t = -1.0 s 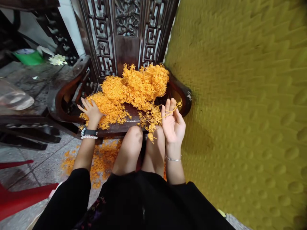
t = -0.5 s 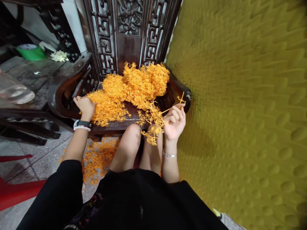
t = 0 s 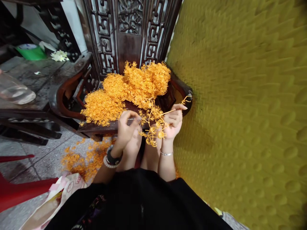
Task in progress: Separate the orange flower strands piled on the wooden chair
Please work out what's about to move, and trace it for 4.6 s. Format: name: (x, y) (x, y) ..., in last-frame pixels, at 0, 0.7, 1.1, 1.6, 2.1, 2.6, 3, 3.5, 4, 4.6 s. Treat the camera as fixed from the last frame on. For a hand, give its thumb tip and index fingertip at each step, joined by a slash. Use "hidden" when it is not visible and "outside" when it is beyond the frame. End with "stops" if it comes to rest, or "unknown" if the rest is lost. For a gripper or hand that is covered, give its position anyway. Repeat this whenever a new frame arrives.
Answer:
orange flower strand: (154, 125) (146, 133) (137, 128) (138, 132) (137, 126) (137, 130) (138, 133) (140, 132) (139, 134) (197, 135)
left hand: (139, 115)/(140, 119) (130, 116)/(134, 129) (124, 120)/(121, 124) (110, 113)/(112, 118) (121, 116)/(119, 127) (98, 114)/(125, 116) (135, 114)/(126, 105) (133, 131)/(136, 117) (130, 124)/(133, 136) unknown
right hand: (180, 113)/(180, 110) (174, 110)/(169, 105) (141, 130)/(138, 128) (143, 135)/(141, 138) (153, 129)/(150, 114) (139, 120)/(142, 123) (135, 123)/(137, 125) (139, 126)/(140, 129) (141, 123)/(140, 127) (188, 131)/(188, 135)

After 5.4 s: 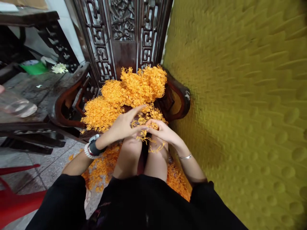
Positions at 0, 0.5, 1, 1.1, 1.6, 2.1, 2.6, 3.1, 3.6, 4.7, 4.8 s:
orange flower strand: (150, 132) (138, 139) (138, 136) (138, 136) (148, 138) (145, 138) (137, 139) (143, 145) (140, 143) (137, 137) (135, 138)
left hand: (144, 122)/(145, 109) (122, 101)/(122, 114) (126, 99)/(126, 110) (120, 94)/(119, 105) (101, 107)/(97, 107) (131, 119)/(132, 123) (118, 96)/(123, 107) (98, 106)/(99, 108) (105, 102)/(103, 103) (109, 132)/(115, 140) (109, 132)/(115, 143)
right hand: (145, 127)/(147, 129) (138, 132)/(138, 131) (142, 128)/(140, 130) (141, 134)/(141, 134) (153, 131)/(153, 128) (149, 130)/(148, 127) (140, 139)/(140, 136) (148, 136)/(150, 131) (146, 132)/(147, 130) (141, 129)/(142, 128) (139, 130)/(140, 129)

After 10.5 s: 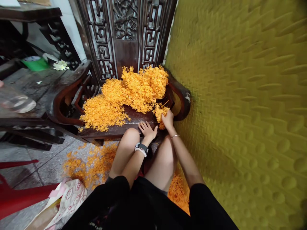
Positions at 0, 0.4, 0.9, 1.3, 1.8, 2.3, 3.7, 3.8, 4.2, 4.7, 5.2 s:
orange flower strand: (161, 114) (162, 117) (155, 121) (129, 155) (111, 168) (139, 165) (150, 144) (145, 152) (131, 129) (129, 114) (123, 120)
small orange flower sprig: hidden hidden hidden (160, 117) (157, 121) (151, 121) stops
left hand: (157, 128)/(147, 123) (147, 119)/(140, 115) (144, 122)/(146, 123) (126, 141)/(130, 141) (114, 130)/(118, 129) (113, 115)/(114, 114) (139, 155)/(144, 153) (141, 163)/(145, 166) (134, 146)/(131, 154) (130, 134)/(128, 143) (122, 133)/(117, 144)
right hand: (163, 114)/(163, 110) (164, 116)/(164, 112) (163, 116)/(162, 112) (159, 113)/(162, 111) (150, 116)/(158, 105) (135, 154)/(135, 152) (186, 123)/(184, 127) (169, 118)/(169, 123) (145, 90)/(147, 92) (143, 69)/(143, 70) (139, 83)/(141, 88)

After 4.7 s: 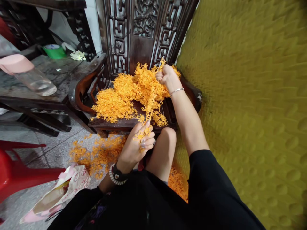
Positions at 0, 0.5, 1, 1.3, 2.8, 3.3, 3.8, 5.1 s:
orange flower strand: (151, 105) (145, 111) (148, 131) (145, 144) (161, 120) (157, 121) (159, 157) (160, 116)
left hand: (148, 124)/(147, 132) (140, 123)/(136, 132) (142, 139)/(140, 141) (135, 151)/(131, 155) (117, 92)/(102, 79) (151, 120)/(153, 124) (143, 161)/(122, 171) (146, 113)/(147, 121)
right hand: (160, 67)/(161, 68) (155, 80)/(156, 84) (140, 139)/(137, 140) (144, 150)/(150, 156) (162, 123)/(165, 131) (155, 124)/(155, 129) (165, 163)/(171, 168) (163, 117)/(163, 121)

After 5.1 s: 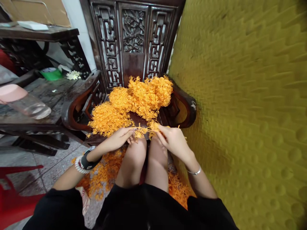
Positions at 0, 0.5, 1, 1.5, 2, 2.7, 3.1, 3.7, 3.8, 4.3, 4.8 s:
orange flower strand: (153, 130) (150, 138) (182, 132) (151, 130) (166, 137) (150, 140) (152, 156) (170, 151) (165, 149) (159, 147) (165, 145)
left hand: (137, 130)/(141, 136) (138, 134)/(141, 138) (116, 144)/(110, 159) (144, 131)/(142, 131) (115, 118)/(116, 118) (150, 140)/(147, 137) (138, 152)/(133, 157) (116, 116)/(112, 122) (122, 112)/(119, 117) (148, 137)/(138, 145) (145, 125)/(148, 130)
right hand: (155, 132)/(156, 135) (152, 139)/(155, 144) (185, 134)/(184, 139) (149, 130)/(155, 138) (167, 137)/(169, 142) (145, 142)/(147, 142) (149, 157)/(152, 164) (168, 145)/(172, 153) (160, 143)/(162, 149) (155, 143)/(160, 149) (162, 143)/(167, 150)

